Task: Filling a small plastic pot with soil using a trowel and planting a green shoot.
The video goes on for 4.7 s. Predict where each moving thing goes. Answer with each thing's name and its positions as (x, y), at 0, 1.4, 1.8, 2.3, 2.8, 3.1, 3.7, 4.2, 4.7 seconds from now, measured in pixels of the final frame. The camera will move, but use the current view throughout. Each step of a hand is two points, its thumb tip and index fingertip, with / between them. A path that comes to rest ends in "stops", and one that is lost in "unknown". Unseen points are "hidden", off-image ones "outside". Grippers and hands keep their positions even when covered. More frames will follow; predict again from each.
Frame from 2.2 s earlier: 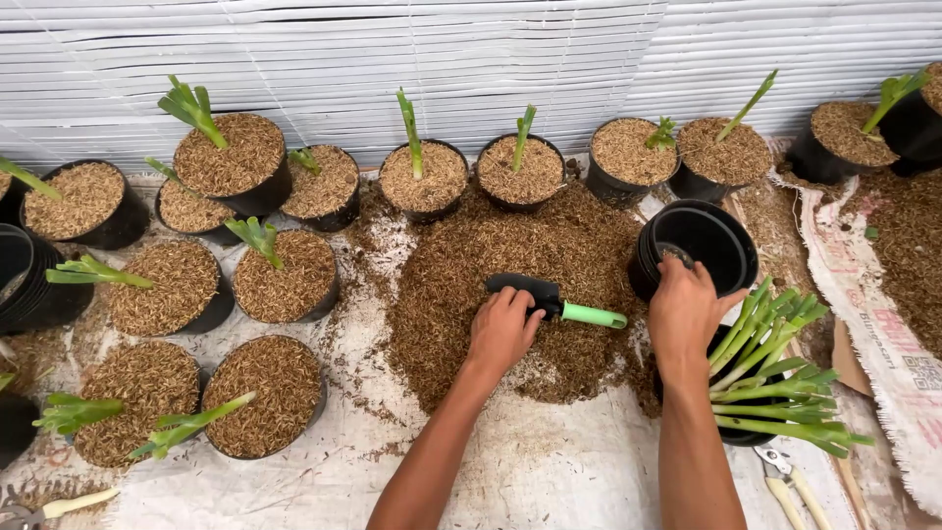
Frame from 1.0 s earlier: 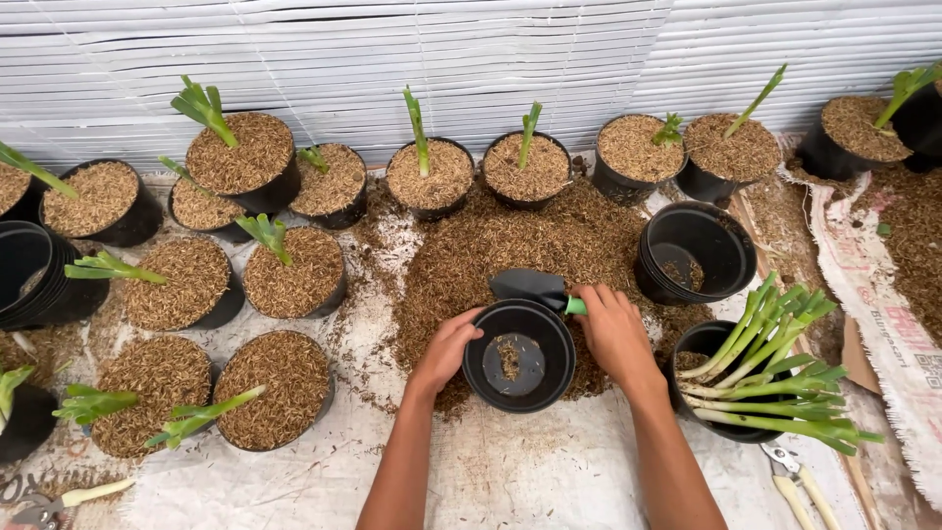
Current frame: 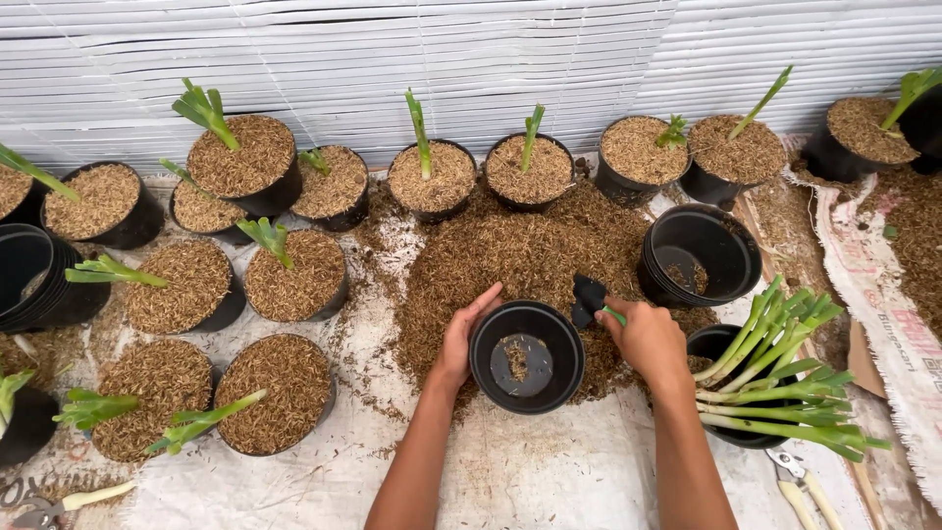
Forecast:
black trowel with green handle: (602, 308) (583, 339) (633, 329) (548, 288) (571, 272) (581, 282) (567, 292) (553, 324) (558, 306)
left hand: (476, 306)/(496, 281) (480, 337)/(491, 320) (438, 300)/(443, 282) (461, 303)/(465, 275) (466, 304)/(462, 298) (477, 337)/(478, 327) (470, 336)/(482, 317) stops
right hand: (603, 318)/(607, 305) (591, 343)/(586, 323) (639, 350)/(642, 332) (559, 308)/(553, 292) (576, 292)/(575, 277) (595, 305)/(592, 282) (584, 299)/(571, 295) (577, 327)/(561, 319) (578, 313)/(561, 305)

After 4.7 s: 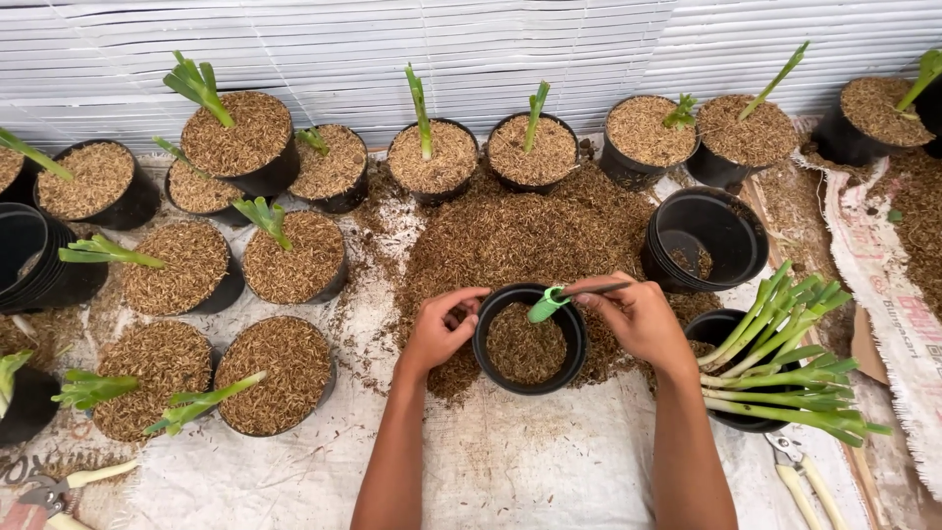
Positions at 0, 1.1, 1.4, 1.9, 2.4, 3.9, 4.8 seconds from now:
small black plastic pot: (530, 339) (527, 335) (523, 334) (529, 331) (529, 329) (528, 322) (532, 318)
black trowel with green handle: (565, 294) (561, 296) (559, 291) (555, 292) (551, 298) (548, 301) (574, 276)
right hand: (581, 300)/(565, 292) (577, 299)/(554, 288) (577, 296)/(558, 285) (582, 297)/(555, 289) (580, 298)/(556, 292) (565, 297)/(545, 293) (597, 279)/(581, 258)

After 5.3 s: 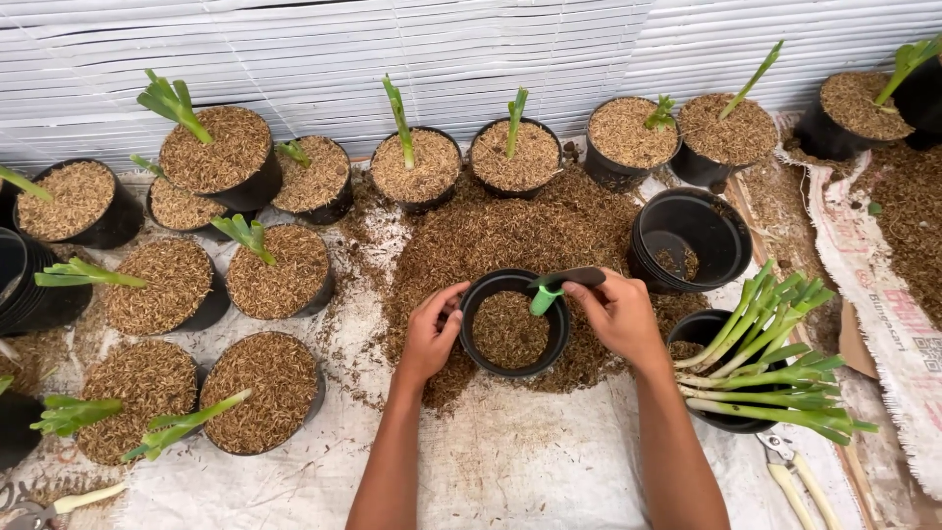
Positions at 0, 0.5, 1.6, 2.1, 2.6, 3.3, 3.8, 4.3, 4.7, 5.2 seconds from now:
black trowel with green handle: (555, 284) (553, 278) (552, 284) (549, 287) (550, 286) (547, 288) (549, 285) (548, 287) (543, 286) (534, 299)
right hand: (569, 285)/(559, 276) (567, 282)/(553, 275) (567, 286)/(556, 283) (562, 291)/(548, 281) (565, 291)/(547, 281) (563, 291)/(542, 284) (564, 292)/(547, 287) (562, 289)/(543, 281) (559, 290)/(541, 280) (544, 299)/(524, 295)

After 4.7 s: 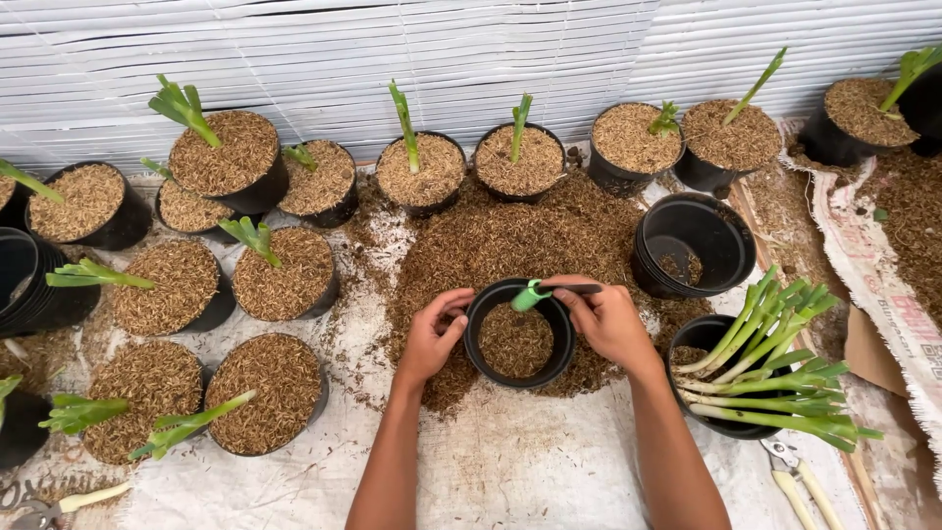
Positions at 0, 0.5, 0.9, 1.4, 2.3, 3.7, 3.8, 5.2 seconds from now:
black trowel with green handle: (546, 290) (537, 302) (528, 331) (541, 319) (553, 318) (545, 293) (539, 299) (528, 318)
right hand: (562, 294)/(545, 284) (548, 303)/(527, 298) (538, 332)/(516, 332) (552, 316)/(535, 316) (560, 317)/(545, 316) (559, 292)/(542, 287) (549, 295)/(531, 292) (539, 316)/(522, 312)

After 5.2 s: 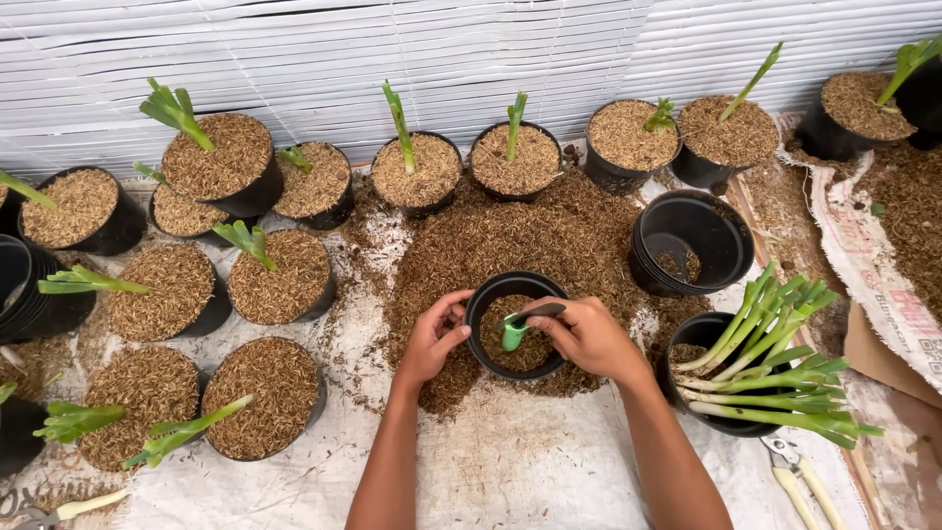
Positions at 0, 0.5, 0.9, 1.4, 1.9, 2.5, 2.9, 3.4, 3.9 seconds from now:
black trowel with green handle: (525, 318) (544, 326) (562, 301) (560, 277) (558, 277) (550, 280) (546, 283) (539, 293) (534, 312)
right hand: (537, 317)/(519, 312) (553, 328)/(537, 327) (571, 302)/(559, 304) (573, 282)/(562, 286) (569, 280)/(564, 303) (562, 284)/(548, 280) (560, 290)/(549, 286) (551, 295)/(535, 289) (543, 313)/(526, 307)

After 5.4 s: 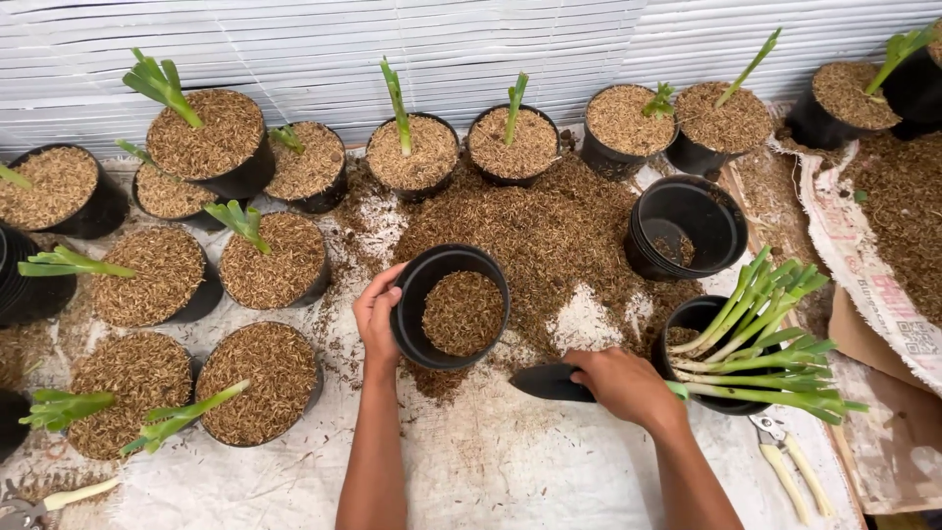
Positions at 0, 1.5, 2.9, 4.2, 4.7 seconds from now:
small black plastic pot: (449, 306) (517, 323) stops
black trowel with green handle: (589, 384) (600, 291) (583, 291) (576, 276) (575, 280)
left hand: (402, 288)/(413, 262) (464, 291)/(481, 281) (466, 312)/(482, 288) (467, 311)/(482, 289) (457, 301)/(473, 281)
right hand: (576, 377)/(563, 376) (591, 277)/(595, 261) (576, 278)/(572, 262) (576, 258)/(580, 243) (576, 274)/(568, 270)

